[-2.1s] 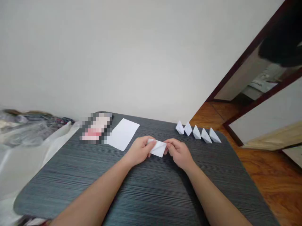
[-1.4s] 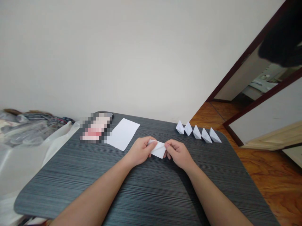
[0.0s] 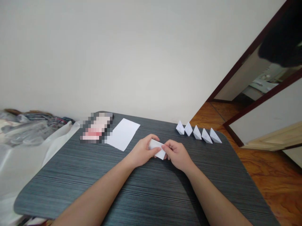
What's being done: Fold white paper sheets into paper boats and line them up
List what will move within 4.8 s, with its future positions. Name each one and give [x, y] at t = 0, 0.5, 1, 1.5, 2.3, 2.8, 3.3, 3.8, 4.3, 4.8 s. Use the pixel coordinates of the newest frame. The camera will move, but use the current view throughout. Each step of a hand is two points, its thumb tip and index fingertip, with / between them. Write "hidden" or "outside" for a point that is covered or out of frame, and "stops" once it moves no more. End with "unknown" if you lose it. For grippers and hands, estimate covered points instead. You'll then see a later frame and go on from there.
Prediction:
partly folded white paper: [158, 149] [159, 146] [159, 147] [158, 145] [160, 143] [156, 144] stops
left hand: [159, 148]/[159, 141] [159, 147]/[159, 146] [160, 148]/[159, 148] [158, 144]/[158, 139] [159, 144]/[159, 148] [158, 142]/[160, 145] stops
right hand: [163, 146]/[164, 152] [166, 144]/[166, 149] [162, 148]/[163, 153] [167, 143]/[164, 150] [166, 145]/[166, 153] [167, 147]/[160, 142] [166, 146]/[162, 139] [167, 145]/[164, 152] stops

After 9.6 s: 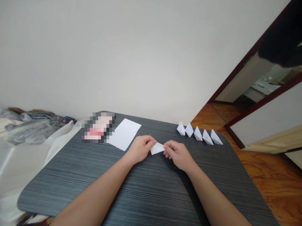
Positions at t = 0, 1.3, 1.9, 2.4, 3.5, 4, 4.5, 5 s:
left hand: [156, 140]/[155, 147] [160, 145]/[164, 145] [160, 145]/[163, 143] [160, 147]/[161, 143] [160, 149]/[158, 153] [159, 144]/[160, 145] [159, 148]/[159, 154] [161, 149]/[163, 144]
right hand: [166, 147]/[163, 150] [167, 144]/[162, 140] [167, 144]/[162, 141] [166, 144]/[163, 145] [163, 147]/[162, 152] [164, 152]/[160, 146] [165, 150]/[163, 152] [167, 145]/[166, 146]

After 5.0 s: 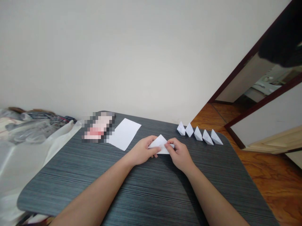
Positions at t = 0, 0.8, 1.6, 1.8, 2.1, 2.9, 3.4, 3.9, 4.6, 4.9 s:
partly folded white paper: [160, 145] [160, 147] [160, 146] [160, 144] [160, 143] [162, 146] [163, 149] [160, 152] [159, 148] [158, 145]
left hand: [161, 150]/[162, 144] [161, 149]/[162, 150] [158, 144]/[159, 148] [157, 143]/[159, 145] [156, 141]/[158, 144] [153, 138]/[154, 133] [158, 142]/[161, 144] [157, 142]/[156, 144] [159, 147]/[159, 149] [157, 143]/[159, 143]
right hand: [167, 145]/[166, 147] [163, 149]/[165, 154] [165, 148]/[164, 153] [166, 146]/[167, 155] [168, 144]/[167, 152] [173, 141]/[170, 134] [169, 145]/[164, 143] [166, 147]/[164, 140] [168, 146]/[164, 142] [171, 148]/[165, 144]

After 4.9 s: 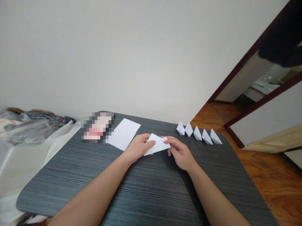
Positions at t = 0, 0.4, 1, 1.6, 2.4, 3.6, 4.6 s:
partly folded white paper: [157, 144] [157, 144] [158, 144] [161, 138] [162, 137] [161, 138] [158, 145]
left hand: [157, 142]/[158, 142] [158, 144]/[159, 144] [159, 146]/[159, 149] [159, 147]/[161, 143] [155, 140]/[156, 143] [155, 140]/[155, 133] [159, 146]/[158, 144]
right hand: [170, 147]/[165, 143] [165, 151]/[161, 148] [167, 147]/[163, 150] [170, 143]/[166, 144] [171, 142]/[170, 148] [169, 141]/[167, 139] [167, 142]/[165, 150]

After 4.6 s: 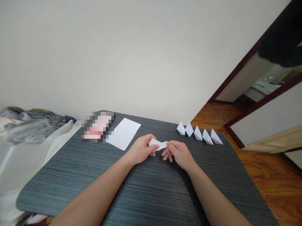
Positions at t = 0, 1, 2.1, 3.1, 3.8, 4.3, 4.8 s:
partly folded white paper: [159, 145] [159, 145] [159, 142] [163, 137] [160, 141] stops
left hand: [159, 146]/[158, 144] [159, 148]/[158, 145] [158, 147]/[158, 139] [153, 139]/[153, 137] [158, 143]/[157, 139] [158, 144]/[158, 141] [159, 145]/[158, 142]
right hand: [167, 142]/[166, 151] [163, 148]/[164, 153] [166, 145]/[166, 151] [170, 141]/[169, 147] [168, 144]/[170, 139] [169, 145]/[172, 144] [169, 146]/[171, 147]

